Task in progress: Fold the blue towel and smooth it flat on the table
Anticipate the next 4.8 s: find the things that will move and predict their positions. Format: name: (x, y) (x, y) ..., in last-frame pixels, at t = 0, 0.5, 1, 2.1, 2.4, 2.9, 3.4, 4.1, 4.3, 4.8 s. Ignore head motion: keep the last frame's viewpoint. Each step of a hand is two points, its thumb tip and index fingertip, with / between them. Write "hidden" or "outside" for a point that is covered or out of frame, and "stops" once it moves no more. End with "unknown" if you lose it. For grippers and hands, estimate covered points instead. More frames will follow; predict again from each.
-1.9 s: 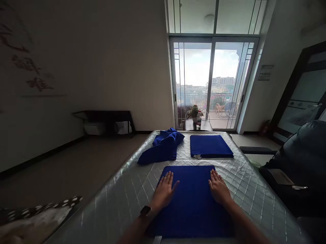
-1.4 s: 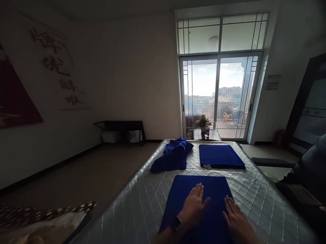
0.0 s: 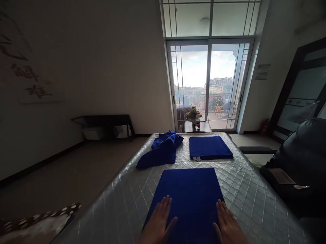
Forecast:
left hand: (177, 220)/(174, 199) (196, 209)/(192, 189) (191, 197)/(186, 183) (204, 176)/(200, 169) (172, 175)/(167, 169) (210, 177)/(206, 169) (172, 174)/(166, 169) (181, 175)/(176, 169) (171, 176)/(166, 170) (212, 176)/(209, 169)
right hand: (212, 222)/(214, 205) (208, 192)/(209, 181) (208, 191)/(210, 180) (208, 177)/(209, 168) (207, 177)/(209, 168) (208, 178)/(208, 169) (207, 177)/(209, 169) (208, 179)/(209, 170) (207, 177)/(209, 169) (208, 179)/(205, 169)

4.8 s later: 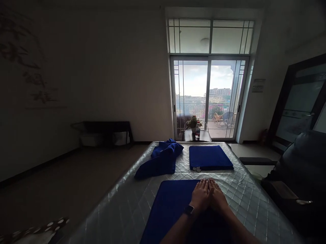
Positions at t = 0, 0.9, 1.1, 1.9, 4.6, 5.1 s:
left hand: (213, 189)/(209, 181) (201, 185)/(199, 179) (207, 190)/(204, 182) (211, 194)/(207, 185) unknown

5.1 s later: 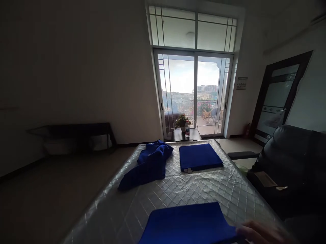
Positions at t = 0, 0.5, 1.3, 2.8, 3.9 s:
folded blue towel: hidden (202, 187) (200, 155) stops

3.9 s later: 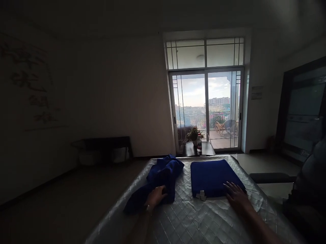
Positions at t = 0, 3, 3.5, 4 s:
blue towel: (152, 194) hidden outside outside
crumpled blue towel: (167, 168) (167, 168) (167, 168) (161, 181)

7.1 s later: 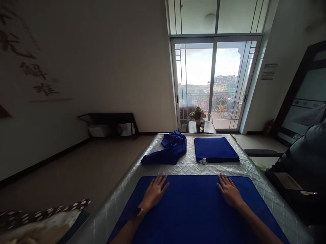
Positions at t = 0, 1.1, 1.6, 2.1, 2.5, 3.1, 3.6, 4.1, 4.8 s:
left hand: (168, 185)/(167, 176) (146, 188)/(143, 180) (155, 228)/(156, 207) (147, 212)/(149, 197) (188, 186)/(185, 177) (163, 181)/(160, 174) (165, 183)/(165, 176) (166, 178)/(164, 172) (152, 182)/(152, 176)
right hand: (219, 185)/(219, 176) (244, 185)/(241, 179) (221, 222)/(219, 204) unknown

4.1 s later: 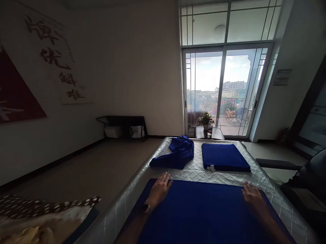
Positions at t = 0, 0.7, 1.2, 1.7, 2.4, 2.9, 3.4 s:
left hand: (174, 183)/(172, 176) (160, 185)/(160, 179) (206, 192)/(206, 183) (161, 183)/(158, 177) (156, 186)/(153, 179) (201, 193)/(201, 185) (170, 182)/(169, 177)
right hand: (242, 192)/(240, 185) (247, 200)/(241, 193) (205, 194)/(204, 184) (251, 195)/(248, 187) (257, 198)/(256, 189) (210, 195)/(209, 185) (237, 193)/(235, 183)

